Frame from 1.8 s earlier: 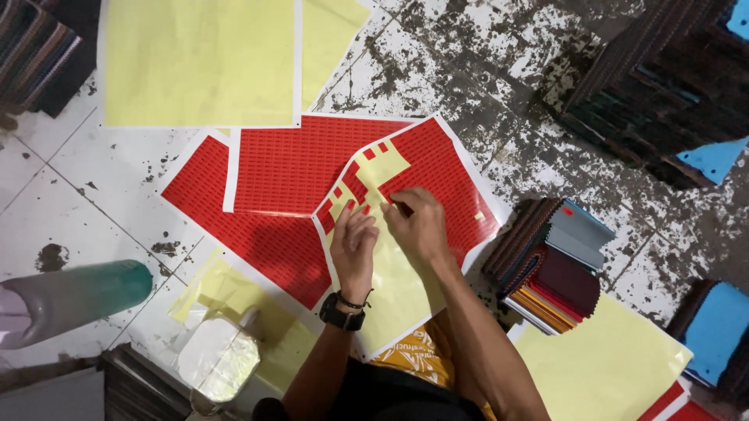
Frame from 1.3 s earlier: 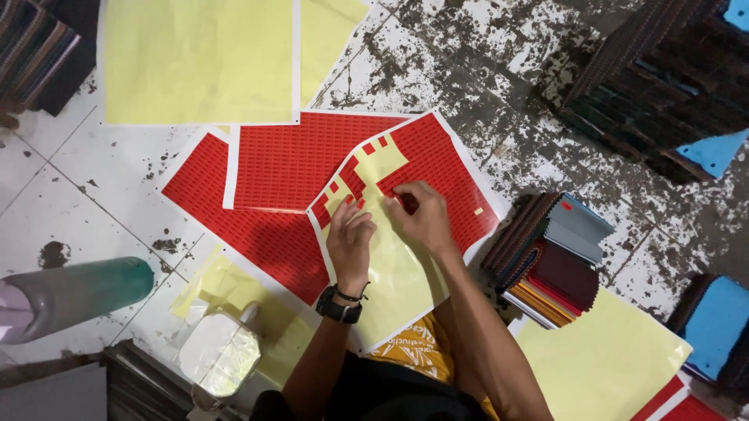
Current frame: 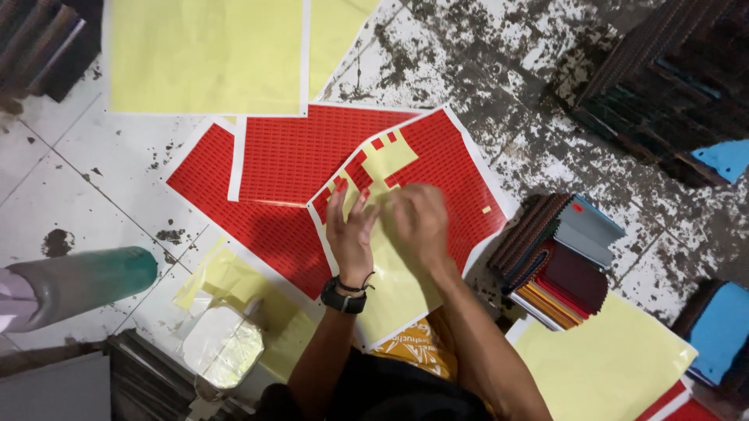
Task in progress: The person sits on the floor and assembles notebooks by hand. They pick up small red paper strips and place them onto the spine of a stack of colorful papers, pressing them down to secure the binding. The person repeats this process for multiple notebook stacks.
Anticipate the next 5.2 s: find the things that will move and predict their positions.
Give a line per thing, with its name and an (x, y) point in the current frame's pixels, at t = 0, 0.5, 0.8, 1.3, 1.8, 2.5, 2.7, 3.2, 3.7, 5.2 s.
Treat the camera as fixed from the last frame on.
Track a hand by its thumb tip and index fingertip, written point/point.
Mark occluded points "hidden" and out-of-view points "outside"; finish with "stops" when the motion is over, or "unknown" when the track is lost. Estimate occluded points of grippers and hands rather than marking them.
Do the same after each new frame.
small red sticker: hidden hidden hidden hidden hidden hidden hidden (565, 189) (579, 195) (588, 213)
small red sticker: hidden hidden hidden hidden hidden (425, 248) (465, 247) hidden hidden hidden
left hand: (363, 209)/(336, 186) (362, 216)/(336, 190) (354, 218)/(340, 191) (330, 207)/(343, 186) (379, 202)/(379, 181) (436, 188)/(442, 175) (502, 194)/(511, 187) (558, 197)/(563, 187) (573, 194)/(576, 194) (576, 206)/(590, 187)
right hand: (388, 199)/(391, 196) (389, 194)/(396, 188) (393, 189)/(396, 185) (346, 261)/(345, 255) (382, 262)/(382, 254) (444, 264)/(464, 236) (549, 232)/(553, 228) (598, 214)/(602, 224) (585, 220)/(590, 217) (591, 218)/(588, 214)

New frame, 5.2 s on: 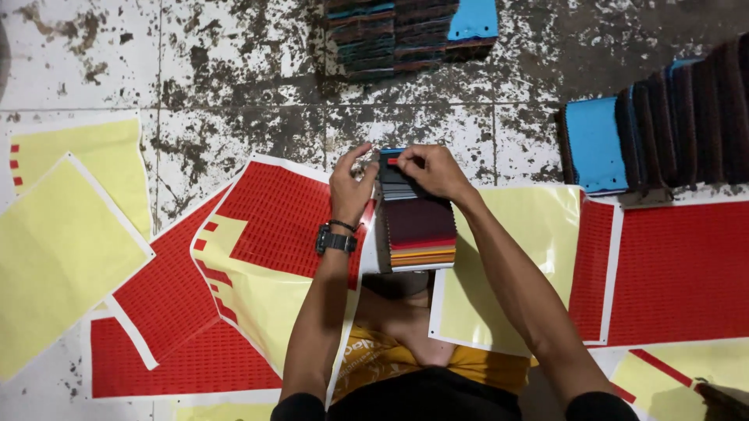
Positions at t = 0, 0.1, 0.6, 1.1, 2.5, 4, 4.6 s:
small red sticker: hidden hidden hidden (363, 148) (396, 169) hidden hidden
left hand: (374, 167)/(371, 145) (375, 165)/(374, 152) (391, 167)/(374, 145) (356, 169)/(350, 135) (385, 174)/(384, 160) (370, 171)/(367, 148) (390, 166)/(377, 148)
right hand: (397, 164)/(395, 161) (398, 163)/(395, 164) (406, 172)/(406, 164) (411, 174)/(414, 173) (402, 163)/(412, 166) (401, 164)/(399, 166) (411, 165)/(408, 151)

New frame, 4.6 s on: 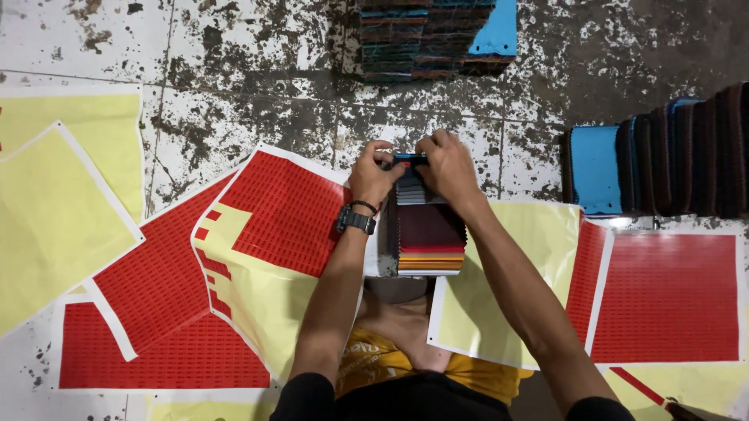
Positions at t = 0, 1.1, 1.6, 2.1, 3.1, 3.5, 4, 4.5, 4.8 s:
left hand: (403, 168)/(391, 149) (389, 176)/(395, 144) (390, 166)/(387, 149) (400, 167)/(387, 147) (401, 153)/(412, 134) (402, 152)/(413, 133) (384, 169)/(383, 153) (402, 169)/(389, 153) (391, 158)/(382, 147)
right hand: (423, 169)/(422, 155) (413, 167)/(408, 166) (411, 166)/(411, 168) (421, 166)/(421, 154) (413, 169)/(411, 166) (407, 165)/(410, 162) (406, 159)/(408, 166) (416, 170)/(414, 155) (423, 159)/(423, 157)

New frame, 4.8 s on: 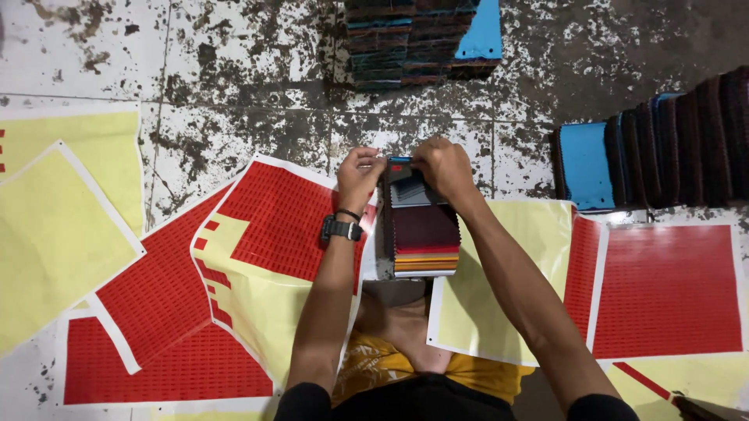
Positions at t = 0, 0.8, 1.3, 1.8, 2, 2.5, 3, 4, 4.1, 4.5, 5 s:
small red sticker: hidden hidden (354, 184) hidden hidden hidden hidden hidden hidden (401, 171) hidden
left hand: (384, 161)/(375, 151) (403, 133)/(405, 133) (353, 133)/(366, 134) (389, 170)/(381, 154) (399, 170)/(389, 154) (375, 164)/(371, 153) (368, 149)/(366, 142) (400, 122)/(420, 123) (402, 122)/(422, 122) (383, 160)/(381, 152) (395, 169)/(384, 158)
right hand: (416, 161)/(416, 160) (406, 179)/(404, 176) (408, 170)/(407, 171) (405, 169)/(406, 172) (405, 168)/(406, 172) (412, 167)/(414, 163) (416, 166)/(415, 157) (406, 180)/(401, 173) (407, 179)/(404, 174) (407, 171)/(406, 173) (404, 171)/(402, 169)

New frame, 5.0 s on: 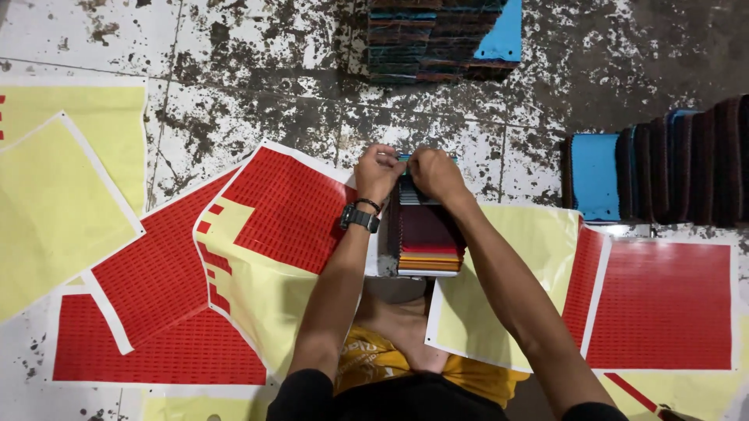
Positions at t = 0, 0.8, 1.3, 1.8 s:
left hand: (405, 166)/(394, 154) (409, 166)/(418, 154) (407, 169)/(414, 156) (407, 186)/(415, 158)
right hand: (413, 168)/(411, 165) (439, 175)/(440, 168) (444, 203)/(420, 157) (432, 171)/(428, 153)

